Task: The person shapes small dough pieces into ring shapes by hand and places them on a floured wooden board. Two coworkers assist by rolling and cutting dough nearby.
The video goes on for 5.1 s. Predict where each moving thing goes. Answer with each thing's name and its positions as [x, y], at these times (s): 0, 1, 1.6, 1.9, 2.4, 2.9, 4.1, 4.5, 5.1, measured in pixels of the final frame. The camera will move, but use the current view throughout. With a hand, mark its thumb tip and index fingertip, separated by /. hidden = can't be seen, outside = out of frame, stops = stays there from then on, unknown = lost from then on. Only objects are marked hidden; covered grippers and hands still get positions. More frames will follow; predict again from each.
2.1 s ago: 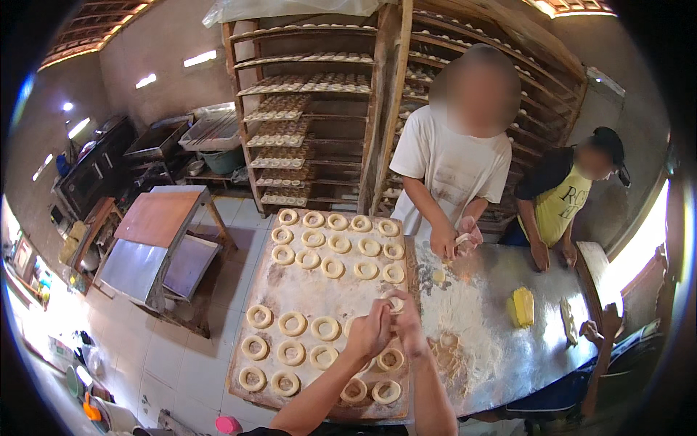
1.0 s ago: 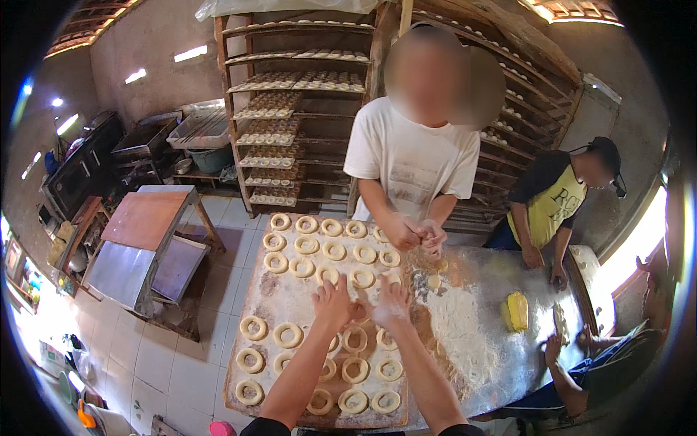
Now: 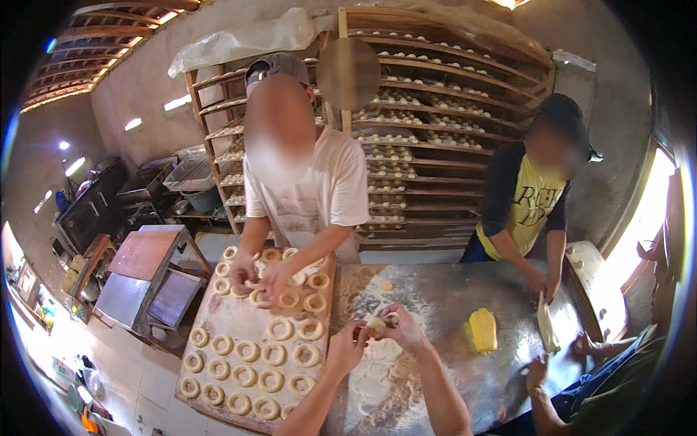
pale dough piece: [376, 326] [351, 363] [260, 348] [234, 340] [219, 293] [234, 313] [250, 318] stops
left hand: [368, 332]/[363, 329] [343, 348]/[345, 339] [264, 341]/[266, 334] [239, 326]/[243, 322] [228, 297]/[233, 297] [240, 318]/[225, 296] [204, 306]/[206, 292] [158, 404]/[155, 396] outside
right hand: [375, 329]/[382, 316] [370, 338]/[355, 319] [278, 331]/[277, 319] [249, 332]/[252, 305] [226, 294]/[233, 280] [241, 317]/[246, 286] [232, 321]/[232, 307] [357, 395]/[355, 386] outside

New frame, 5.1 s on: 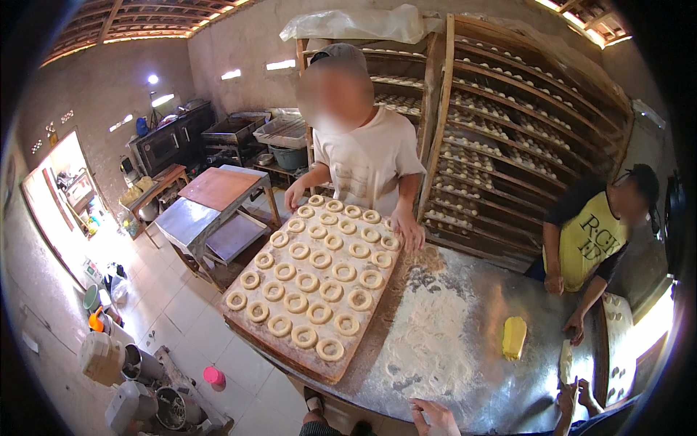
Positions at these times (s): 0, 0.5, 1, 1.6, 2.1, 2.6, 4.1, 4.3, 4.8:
pale dough piece: hidden hidden [325, 352] [324, 353] [426, 364] [381, 333] [358, 356] [354, 357] [338, 331]
pale dough piece: hidden hidden [294, 345] [297, 346] [404, 363] hidden [403, 363] stops
left hand: outside [294, 408]/[296, 410] outside [291, 346]/[285, 343] [400, 354]/[404, 343] [375, 338]/[376, 331] [350, 350]/[353, 339] [343, 349]/[345, 339] [338, 337]/[332, 325]
right hand: [417, 414]/[415, 404] [413, 425]/[414, 418] [408, 428]/[411, 419] [321, 354]/[327, 344] [427, 364]/[431, 356] [380, 338]/[392, 331] [355, 354]/[366, 329] [369, 353]/[362, 329] [343, 335]/[353, 327]

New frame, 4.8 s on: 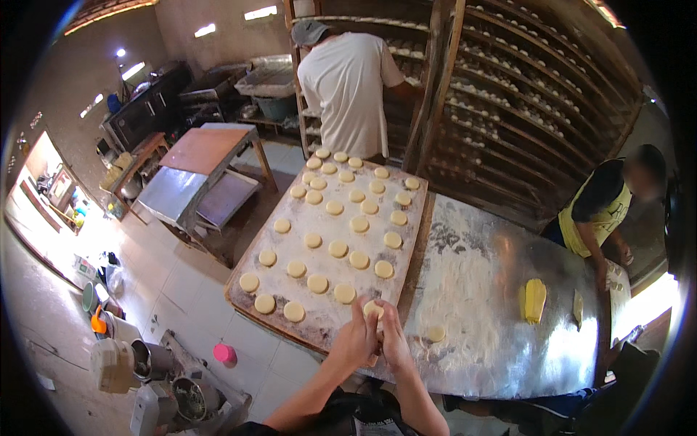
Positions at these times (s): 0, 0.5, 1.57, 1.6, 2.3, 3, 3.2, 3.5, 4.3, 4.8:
pale dough piece: [374, 312] [362, 334] [357, 341] stops
pale dough piece: [364, 306] [364, 306] [446, 325] [449, 323] [446, 326] [401, 301] [392, 285] [384, 300] [378, 304] [372, 304]
left hand: [371, 317]/[361, 302] [354, 339]/[348, 306] [440, 319]/[439, 311] [444, 321]/[441, 313] [444, 319]/[448, 304] [396, 299]/[398, 286] [386, 295]/[388, 282] [382, 292]/[384, 286] [371, 305]/[374, 274] [421, 334]/[418, 321]
right hand: [380, 316]/[384, 301] [365, 338]/[383, 315] [451, 328]/[458, 322] [451, 327]/[459, 320] [463, 310]/[456, 296] [434, 303]/[406, 284] [413, 293]/[398, 277] [398, 298]/[399, 278] [382, 314]/[413, 292] [431, 334]/[440, 331]

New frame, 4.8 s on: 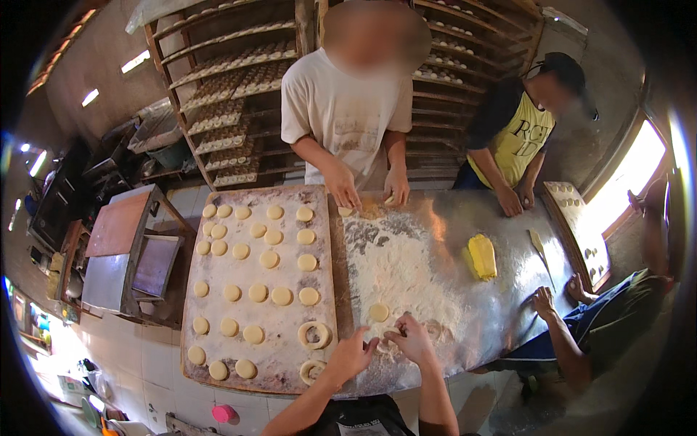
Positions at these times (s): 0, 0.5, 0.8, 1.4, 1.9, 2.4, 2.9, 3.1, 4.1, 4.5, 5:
pale dough piece: [390, 337] [396, 334] [392, 327] [337, 355] [301, 363] [280, 372] stops
pale dough piece: [254, 335] [254, 335] [254, 335] [254, 335] [254, 335] [254, 335] [254, 335] [255, 335] [401, 330] [384, 336] [348, 343]
pale dough piece: [245, 368] [245, 368] [245, 368] [245, 368] [245, 368] [245, 368] [245, 368] [250, 371] [353, 355] [390, 344] [390, 344]
left hand: [375, 341]/[366, 329] [397, 340]/[392, 327] [383, 337]/[376, 320] [333, 352]/[325, 343] [278, 354]/[279, 346] [261, 343]/[241, 331] [266, 371]/[246, 353] [257, 368]/[248, 362] [401, 337]/[394, 325] [378, 337]/[369, 322] [329, 336]/[326, 329]
right hand: [386, 336]/[394, 329] [396, 324]/[404, 303] [406, 321]/[389, 308] [351, 352]/[329, 333] [292, 361]/[290, 327] [292, 345]/[307, 311] [286, 359]/[282, 328] [262, 340]/[259, 324] [395, 330]/[402, 309] [401, 316]/[380, 306] [344, 326]/[338, 304]

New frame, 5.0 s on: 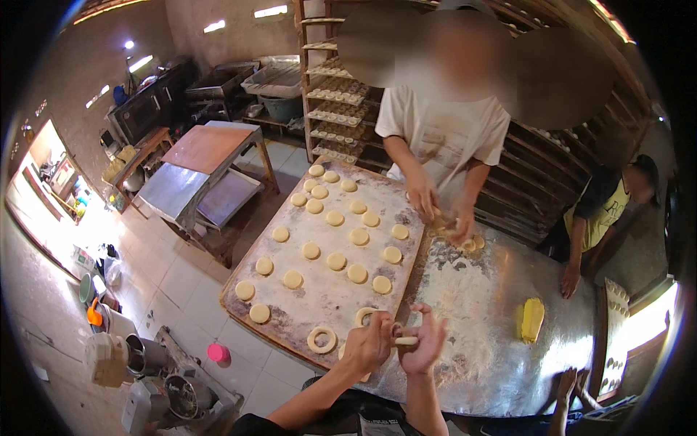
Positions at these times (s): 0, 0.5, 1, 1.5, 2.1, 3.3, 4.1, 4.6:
pale dough piece: [405, 338] [357, 307] [349, 307] [337, 302] [334, 307] stops
pale dough piece: [382, 284] [382, 284] [382, 284] [382, 284] [434, 321] [428, 348] [398, 317] [399, 300]
pale dough piece: [357, 274] [357, 274] [357, 274] [357, 274] [403, 299] hidden hidden hidden
left hand: [390, 325]/[388, 319] [354, 302]/[354, 300] [349, 296]/[349, 285] [332, 304]/[325, 275] [399, 303]/[401, 292] [429, 346]/[427, 330] [386, 298]/[387, 291] [393, 285]/[391, 279]
right hand: [410, 322]/[406, 302] [361, 311]/[364, 287] [360, 295]/[370, 276] [347, 310]/[370, 284] [429, 324]/[437, 317] [450, 338]/[437, 316] [419, 298]/[405, 283] [427, 292]/[414, 275]

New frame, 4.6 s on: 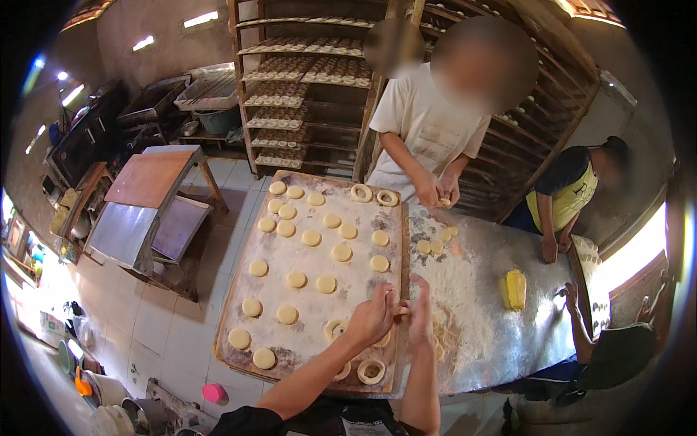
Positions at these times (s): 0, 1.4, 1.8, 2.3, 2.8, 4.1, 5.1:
pale dough piece: hidden [442, 324] [446, 320] [431, 326] [400, 325] [304, 367] [300, 366]
pale dough piece: [401, 308] [381, 302] stops
pale dough piece: [288, 315] [288, 315] [288, 315] [288, 315] [288, 315] [288, 315] [452, 320]
pale dough piece: [265, 359] [265, 359] [265, 359] [265, 359] [265, 359] hidden [434, 314]
left hand: [393, 296]/[388, 290] [441, 330]/[434, 323] [439, 323]/[443, 302] [431, 323]/[421, 312] [384, 315]/[384, 305] [295, 363]/[274, 342] [429, 315]/[435, 304]
right hand: [430, 296]/[408, 280] [445, 328]/[451, 311] [457, 323]/[448, 301] [446, 314]/[429, 301] [414, 307]/[396, 287] [309, 361]/[306, 331] [450, 323]/[454, 317]

